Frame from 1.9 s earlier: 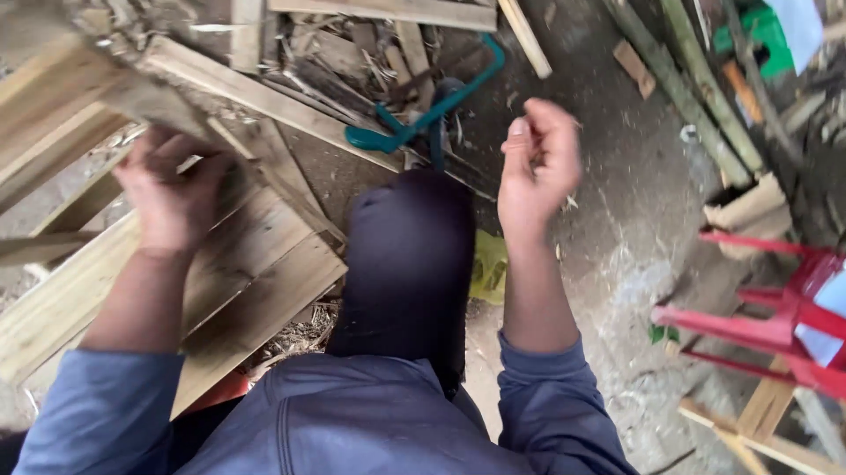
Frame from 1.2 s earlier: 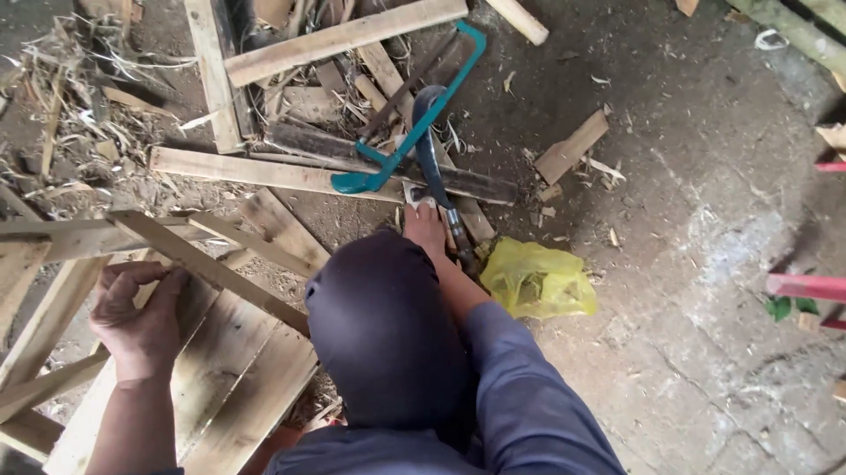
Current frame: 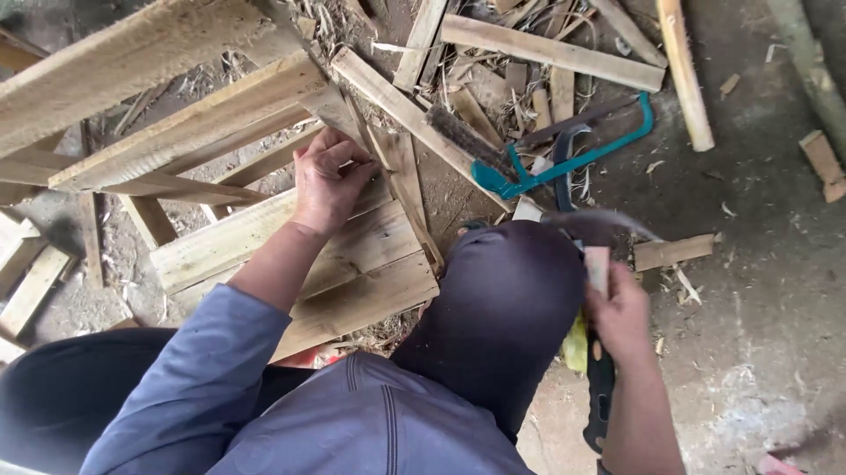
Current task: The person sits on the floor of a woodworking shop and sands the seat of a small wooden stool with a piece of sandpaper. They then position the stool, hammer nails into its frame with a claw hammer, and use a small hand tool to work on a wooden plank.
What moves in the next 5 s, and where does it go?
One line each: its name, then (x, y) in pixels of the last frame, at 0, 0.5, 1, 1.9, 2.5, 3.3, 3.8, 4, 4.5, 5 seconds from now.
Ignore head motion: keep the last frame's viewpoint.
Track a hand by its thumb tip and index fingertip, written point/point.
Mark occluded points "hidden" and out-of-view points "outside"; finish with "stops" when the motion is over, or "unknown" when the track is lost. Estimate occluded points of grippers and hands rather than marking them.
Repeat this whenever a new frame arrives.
claw hammer with black grip: (599, 297) (551, 255) (437, 228) (430, 213) (459, 220) (425, 212) (430, 209) (425, 209) (444, 248) (472, 242)
left hand: (378, 168)/(369, 165) (383, 173)/(371, 171) (388, 178)/(379, 173) (399, 173)/(387, 170) (397, 188)/(397, 171) (402, 185)/(409, 165) (399, 176)/(403, 169) (402, 173)/(403, 169) (408, 175)/(411, 170) (405, 195)/(406, 175)
right hand: (585, 287)/(592, 281) (528, 270)/(529, 255) (430, 252)/(442, 207) (429, 231)/(442, 203) (449, 232)/(456, 212) (418, 233)/(435, 204) (423, 234)/(441, 203) (418, 233)/(436, 199) (447, 289)/(459, 235) (459, 280)/(464, 216)

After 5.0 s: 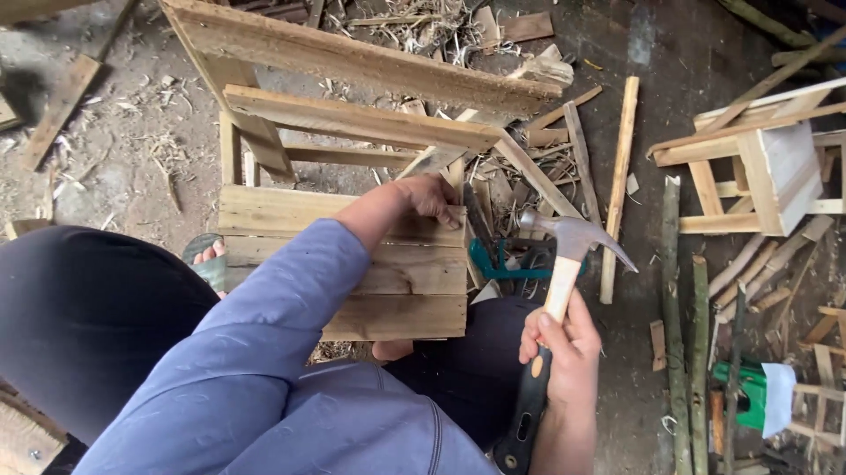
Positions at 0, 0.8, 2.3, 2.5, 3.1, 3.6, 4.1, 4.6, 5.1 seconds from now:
claw hammer with black grip: (558, 297) (542, 281) (543, 278) (541, 275) (536, 280) (535, 276) (522, 273) (496, 272) (491, 268)
right hand: (542, 319)/(552, 277) (531, 307)/(535, 267) (531, 303)/(526, 272) (529, 303)/(528, 265) (523, 307)/(529, 264) (522, 312)/(527, 266) (515, 304)/(516, 266) (488, 305)/(503, 263) (480, 296)/(497, 262)

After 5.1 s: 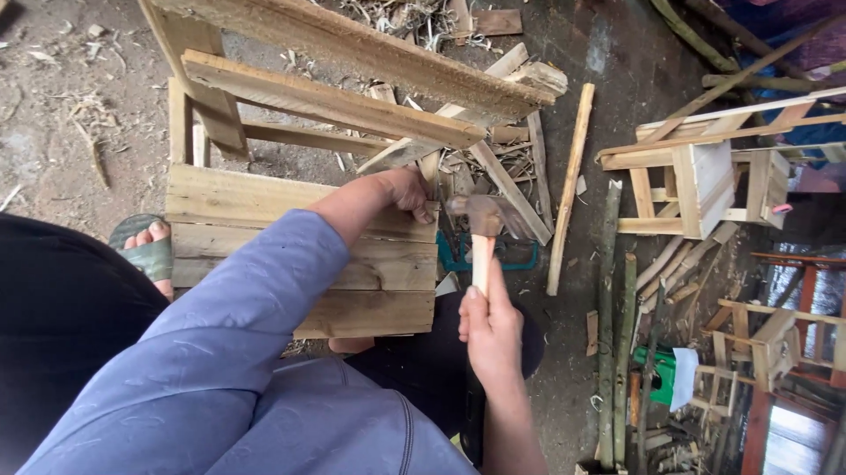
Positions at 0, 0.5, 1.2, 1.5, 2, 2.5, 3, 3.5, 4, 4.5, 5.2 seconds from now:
claw hammer with black grip: (481, 264) (464, 259) (490, 270) (498, 271) (536, 265) (554, 268) (560, 275) stops
left hand: (427, 224)/(425, 208) (430, 225)/(431, 205) (426, 208)/(425, 203) (426, 209)/(426, 201) (424, 210)/(423, 204) (416, 213)/(421, 204) stops
right hand: (471, 292)/(486, 258) (466, 290)/(478, 257) (482, 292)/(496, 262) (496, 287)/(506, 255) (530, 277)/(519, 251) (553, 283)/(538, 261) (566, 283)/(551, 269) (568, 288)/(553, 273) (560, 289)/(543, 274) stops

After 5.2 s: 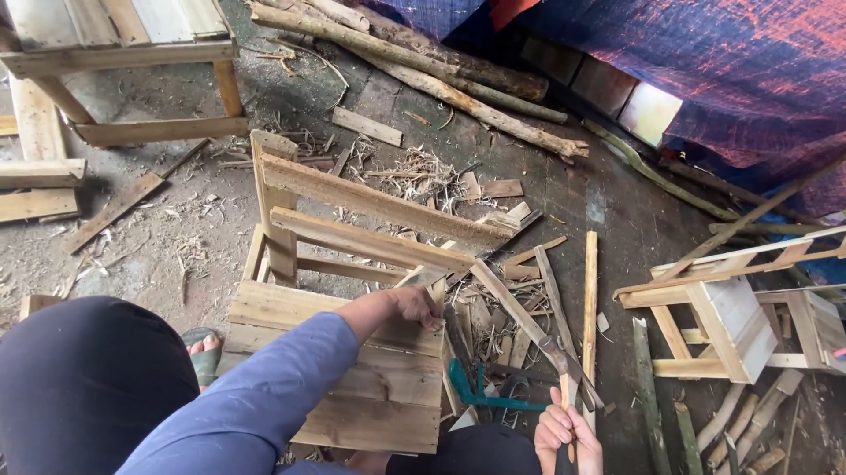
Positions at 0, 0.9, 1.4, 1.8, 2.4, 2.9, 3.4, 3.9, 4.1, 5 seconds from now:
claw hammer with black grip: (567, 393) (571, 396) (569, 396) (571, 412) (504, 380) (496, 361) (495, 358) (492, 354) (493, 358) (483, 360)
left hand: (431, 330)/(438, 323) (433, 322)/(440, 319) (437, 323)/(439, 313) (437, 322)/(436, 318) (454, 319)/(452, 311) (443, 316)/(443, 316) (441, 316)/(450, 316) (449, 320)/(449, 318) (448, 320)/(448, 314) (442, 318)/(444, 322)
right hand: (569, 411)/(551, 392) (573, 410)/(556, 388) (572, 411)/(554, 390) (551, 441)/(555, 399) (498, 407)/(513, 371) (493, 388)/(502, 350) (492, 384)/(501, 347) (489, 383)/(497, 345) (491, 382)/(499, 342) (481, 388)/(491, 351)

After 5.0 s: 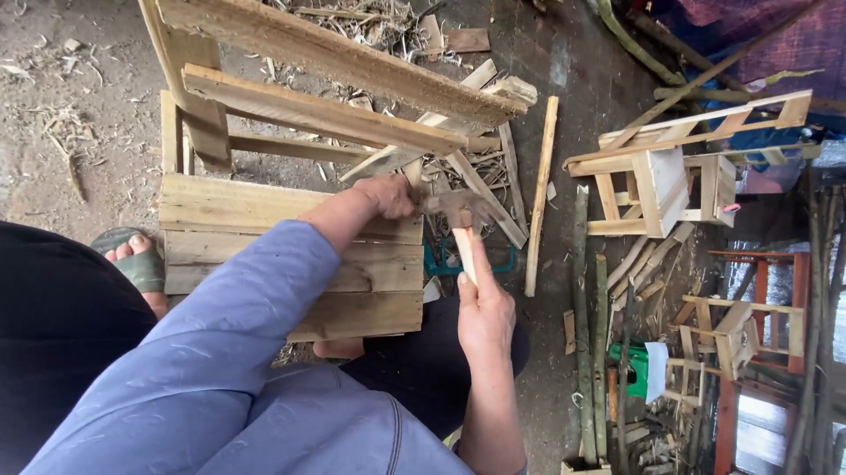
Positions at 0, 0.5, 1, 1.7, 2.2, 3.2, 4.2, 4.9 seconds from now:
claw hammer with black grip: (465, 253) (469, 257) (455, 257) (452, 260) (460, 252) (453, 250) (440, 261) (476, 245)
left hand: (405, 207)/(405, 210) (402, 205)/(395, 206) (406, 209)/(399, 211) (401, 207)/(392, 209) (399, 211)/(387, 204) (400, 216)/(400, 213) (388, 203)/(398, 205) (406, 212)/(395, 212)
right hand: (465, 282)/(473, 243) (465, 286)/(478, 247) (457, 285)/(465, 245) (452, 286)/(460, 247) (457, 282)/(465, 241) (457, 272)/(452, 231) (448, 285)/(439, 247) (480, 274)/(479, 237)

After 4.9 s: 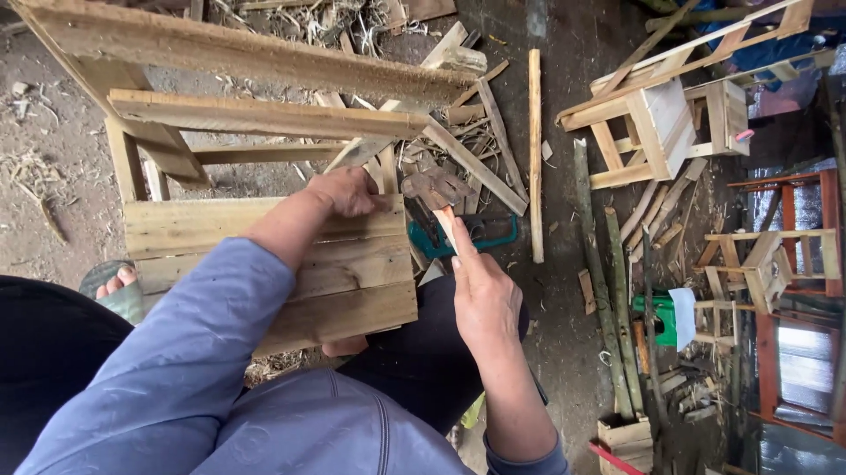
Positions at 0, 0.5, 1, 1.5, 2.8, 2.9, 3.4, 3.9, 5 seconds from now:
claw hammer with black grip: (449, 231) (434, 233) (425, 243) (413, 259) (453, 240) (459, 233) (443, 247) stops
right hand: (458, 261)/(452, 222) (448, 263)/(438, 228) (443, 269)/(422, 235) (427, 277)/(401, 242) (455, 270)/(461, 230) (456, 268)/(463, 231) (451, 278)/(455, 240) stops

